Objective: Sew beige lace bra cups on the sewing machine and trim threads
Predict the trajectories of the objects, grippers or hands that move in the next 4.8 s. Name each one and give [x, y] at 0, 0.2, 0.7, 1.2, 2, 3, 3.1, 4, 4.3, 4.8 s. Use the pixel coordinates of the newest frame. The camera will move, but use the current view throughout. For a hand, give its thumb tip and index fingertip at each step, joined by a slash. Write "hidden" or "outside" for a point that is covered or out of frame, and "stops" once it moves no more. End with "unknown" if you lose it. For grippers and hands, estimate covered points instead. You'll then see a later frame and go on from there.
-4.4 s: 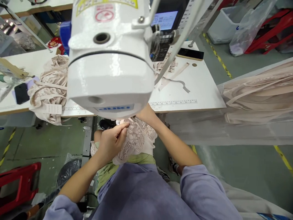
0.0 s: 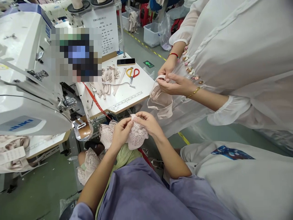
left hand: [133, 122]/[135, 119] [133, 121]/[135, 117] [133, 120]/[135, 117] [134, 120]/[135, 117] [131, 117]/[131, 112] stops
right hand: [134, 119]/[135, 118] [134, 118]/[135, 115] [134, 117]/[134, 115] [134, 117]/[134, 116] [130, 113]/[130, 111] [131, 111]/[132, 107] [129, 111]/[130, 107] [129, 112]/[129, 108] [129, 113]/[128, 108] [131, 115]/[131, 115]

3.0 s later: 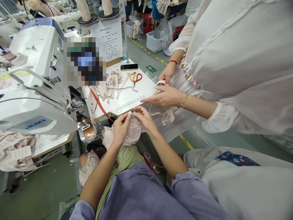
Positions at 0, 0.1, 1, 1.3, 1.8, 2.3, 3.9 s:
left hand: [131, 116]/[132, 114] [131, 117]/[132, 114] [132, 117]/[133, 115] [132, 117]/[132, 115] [132, 118]/[132, 116] [134, 118]/[133, 116] [121, 134]/[121, 132]
right hand: [133, 114]/[134, 110] [131, 115]/[132, 111] [132, 115]/[131, 111] [132, 116]/[130, 111] [133, 118]/[133, 118] [134, 118]/[135, 119] [142, 131]/[137, 136]

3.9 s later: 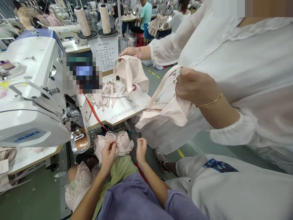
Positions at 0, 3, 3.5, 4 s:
left hand: [116, 143]/[116, 141] [114, 165]/[113, 170] stops
right hand: [137, 140]/[132, 145] [114, 166]/[114, 163] stops

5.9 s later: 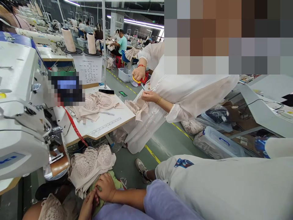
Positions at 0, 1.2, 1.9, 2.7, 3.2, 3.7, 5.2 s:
left hand: [97, 189]/[96, 196] [97, 189]/[96, 195] [96, 191]/[95, 197] [96, 190]/[96, 196] [98, 192]/[99, 202] [97, 194]/[99, 203] [98, 191]/[98, 200]
right hand: [96, 186]/[96, 186] [95, 190]/[96, 187] [95, 187]/[96, 187] [94, 190]/[96, 187] [100, 167]/[104, 166] [143, 93]/[144, 97] [164, 83]/[164, 86]

